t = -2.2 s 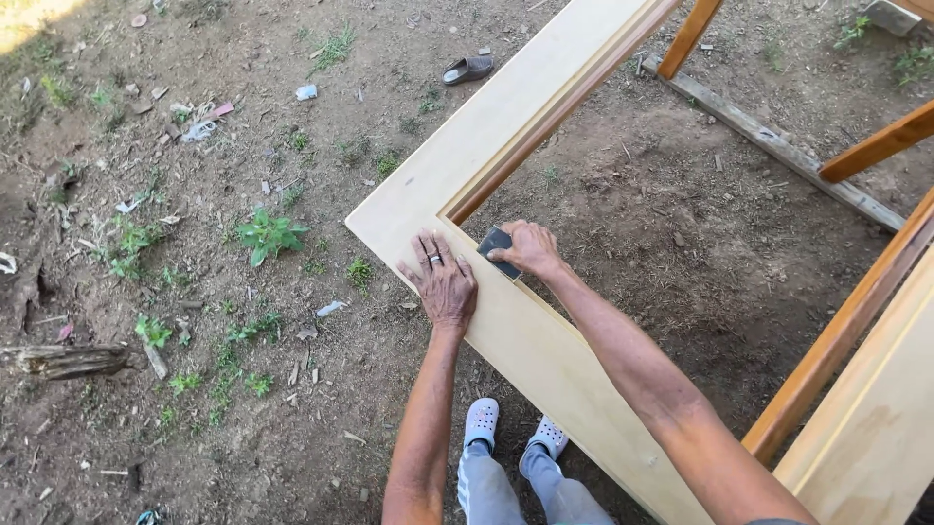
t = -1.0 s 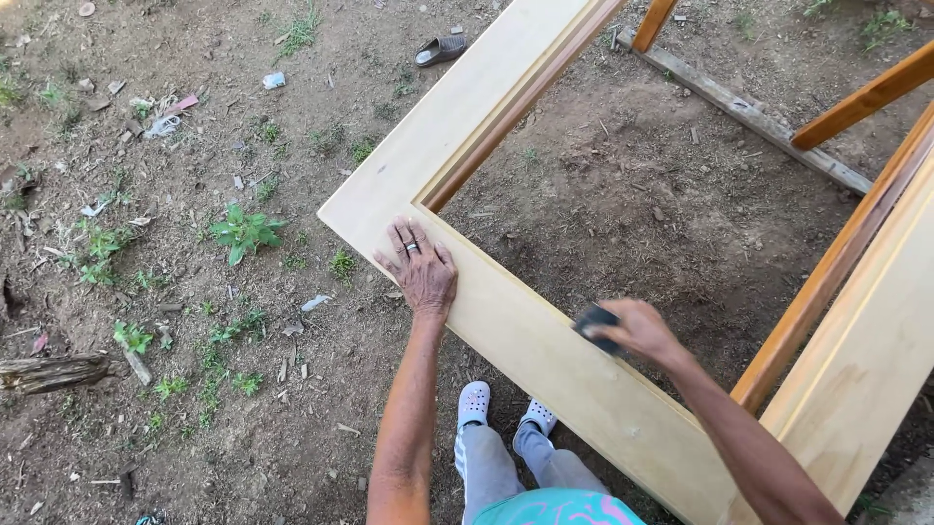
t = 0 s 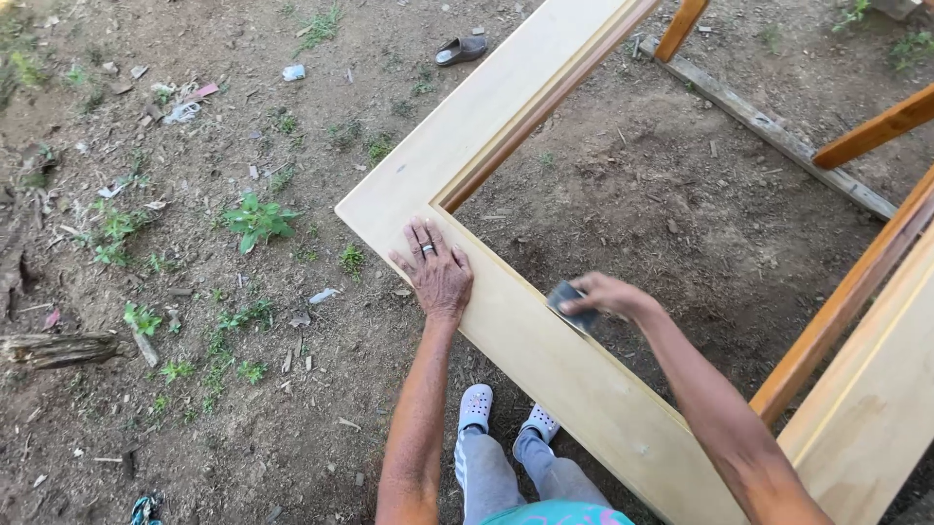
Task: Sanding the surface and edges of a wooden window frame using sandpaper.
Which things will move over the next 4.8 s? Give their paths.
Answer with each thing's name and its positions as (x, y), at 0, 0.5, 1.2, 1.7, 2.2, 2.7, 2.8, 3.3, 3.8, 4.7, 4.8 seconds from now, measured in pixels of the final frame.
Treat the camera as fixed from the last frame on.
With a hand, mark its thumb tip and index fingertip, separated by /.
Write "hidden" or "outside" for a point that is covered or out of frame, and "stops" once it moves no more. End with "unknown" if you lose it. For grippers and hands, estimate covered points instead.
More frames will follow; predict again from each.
dark gray folded sandpaper: (572, 306) (617, 344) (627, 351) (508, 252) (654, 373) (496, 244) (482, 231) (515, 262) (507, 253) (503, 249) (472, 226)
left hand: (456, 249)/(425, 221) (459, 249)/(428, 222) (457, 248)/(426, 221) (456, 250)/(425, 221) (456, 245)/(427, 218) (454, 247)/(428, 218) (455, 249)/(429, 217) (434, 236)/(409, 200) (399, 179)/(375, 149) (411, 183)/(412, 144) (410, 184)/(411, 145)
right hand: (563, 310)/(555, 303) (605, 349)/(593, 331) (616, 357)/(621, 347) (507, 263)/(517, 249) (641, 377)/(653, 362) (490, 252)/(500, 241) (474, 238)/(485, 227) (507, 270)/(515, 259) (496, 260)/(503, 253) (492, 257)/(498, 249) (464, 233)/(470, 224)

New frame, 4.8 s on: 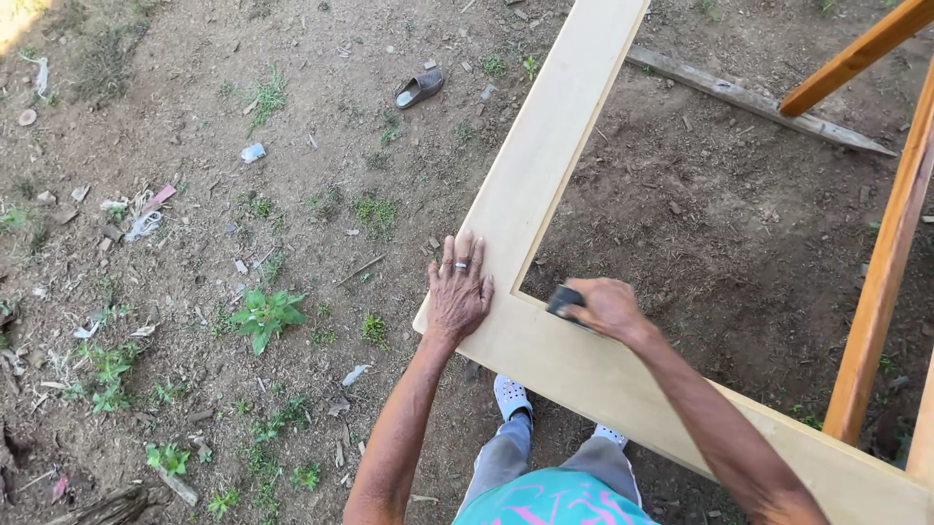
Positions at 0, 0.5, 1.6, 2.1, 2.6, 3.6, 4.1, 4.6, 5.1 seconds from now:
dark gray folded sandpaper: (565, 303) (630, 332) (619, 323) (549, 288) (687, 355) (833, 418) (606, 324) (640, 337) (803, 414)
right hand: (560, 314)/(560, 301) (620, 343)/(621, 331) (600, 328)/(607, 321) (537, 297)/(543, 289) (665, 353)/(666, 354) (807, 410)/(800, 409) (591, 333)/(590, 324) (630, 346)/(621, 332) (785, 412)/(770, 393)

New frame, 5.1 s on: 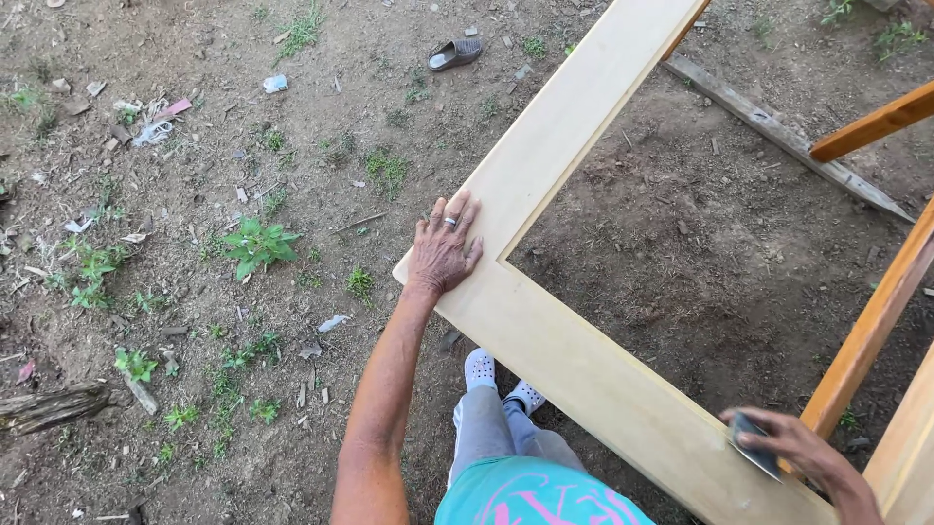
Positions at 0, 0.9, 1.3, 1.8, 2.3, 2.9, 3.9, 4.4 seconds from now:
dark gray folded sandpaper: (753, 440) (593, 316) (793, 471) (607, 330) (521, 269) (790, 468) (593, 329) (723, 421)
right hand: (736, 434)/(727, 415) (579, 323)/(577, 309) (768, 456)/(767, 438) (594, 336)/(588, 320) (510, 276)/(516, 263) (766, 453)/(768, 437) (580, 332)/(586, 309) (707, 417)/(704, 402)

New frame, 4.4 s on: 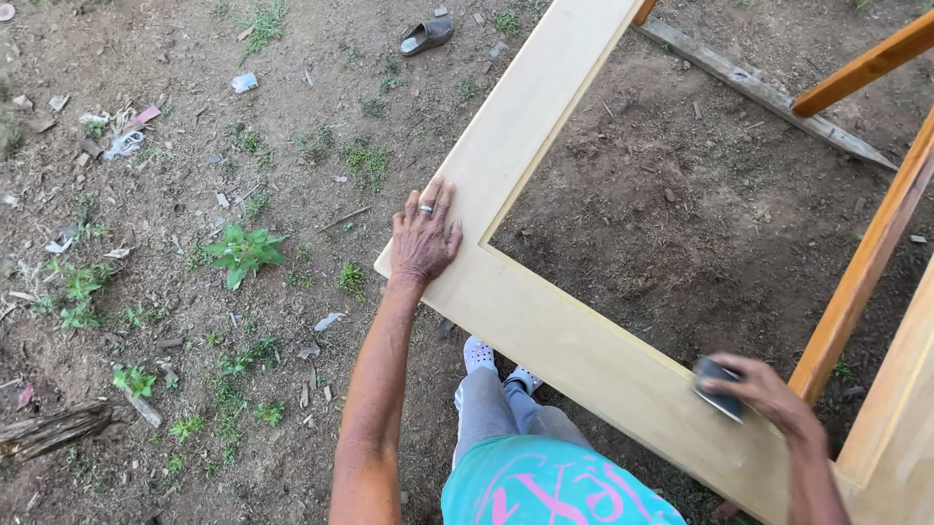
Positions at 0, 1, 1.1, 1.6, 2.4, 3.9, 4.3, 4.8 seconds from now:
dark gray folded sandpaper: (719, 386) (523, 260) (553, 280) (716, 380) (553, 247) (584, 293) (569, 280) (547, 268)
right hand: (703, 384)/(700, 369) (509, 266)/(519, 250) (535, 284)/(543, 267) (699, 377)/(698, 363) (538, 246)/(552, 231) (573, 304)/(582, 286) (559, 292)/(569, 279) (538, 281)/(549, 265)

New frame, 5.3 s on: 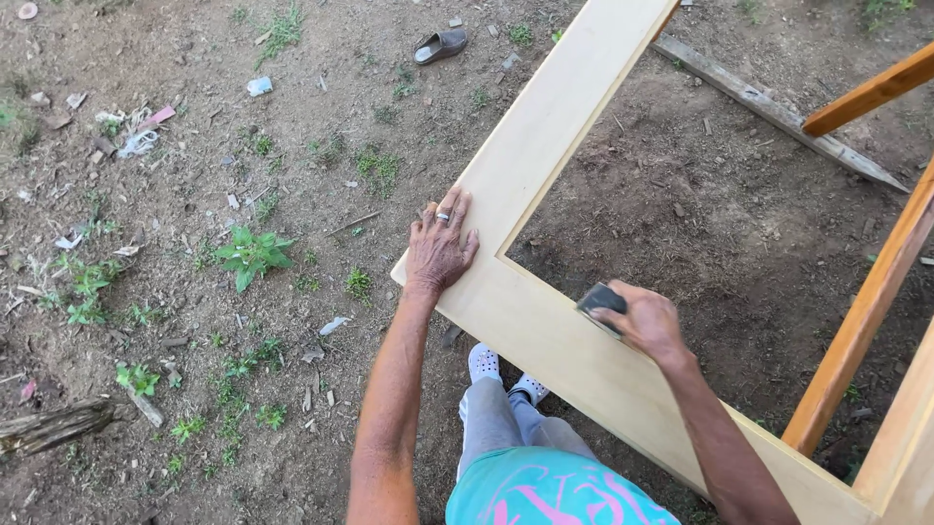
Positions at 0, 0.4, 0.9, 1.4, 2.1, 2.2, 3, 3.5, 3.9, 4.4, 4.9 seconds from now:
dark gray folded sandpaper: (601, 305) (521, 254) (593, 300) (533, 260) (507, 245) (512, 239) (512, 241) (514, 233) (521, 253) (521, 259) (527, 265)
right hand: (586, 312)/(596, 298) (516, 271)/(531, 254) (578, 311)/(592, 295) (526, 274)/(539, 255) (500, 253)/(510, 229) (504, 249)/(517, 234) (505, 238)/(514, 227) (512, 241)/(515, 224) (510, 260)/(520, 240) (508, 259)/(523, 264) (511, 264)/(526, 272)

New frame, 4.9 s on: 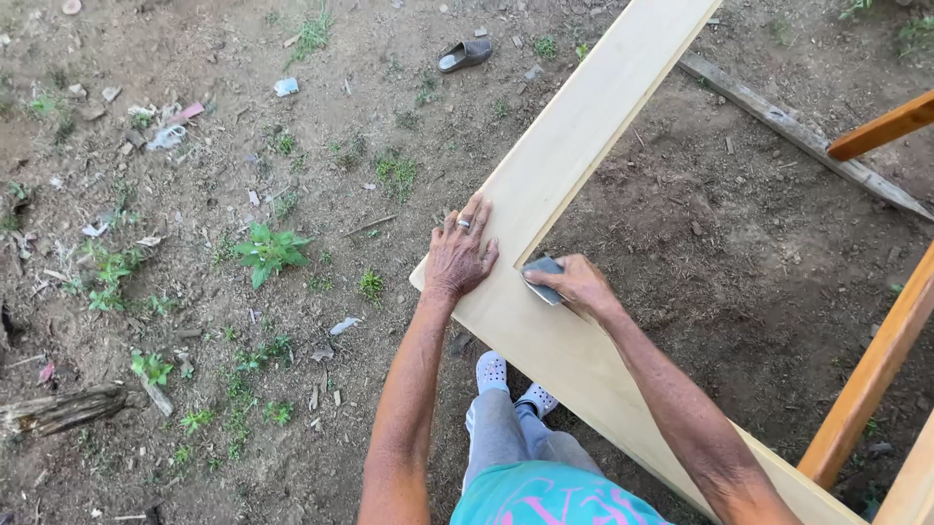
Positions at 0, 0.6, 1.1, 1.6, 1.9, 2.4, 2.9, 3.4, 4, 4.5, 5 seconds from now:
dark gray folded sandpaper: (544, 279) (607, 327) (600, 327) (662, 376) (621, 346) (756, 445) (698, 392) (684, 384) (781, 462) (690, 387) (577, 301)
left hand: (493, 244)/(485, 201) (494, 241)/(486, 198) (496, 247)/(494, 208) (563, 333)/(580, 315) (534, 304)/(541, 285) (537, 306)/(545, 283) (535, 305)/(546, 284) (533, 306)/(543, 285) (532, 302)/(541, 281) (532, 300)/(535, 273) (522, 288)/(520, 257)
right hand: (528, 277)/(543, 285) (582, 320)/(593, 327) (583, 325)/(594, 323) (642, 371)/(658, 359) (608, 347)/(626, 317) (739, 435)/(750, 404) (688, 390)/(690, 359) (670, 382)/(672, 352) (765, 451)/(768, 424) (675, 384)/(674, 358) (566, 302)/(566, 288)

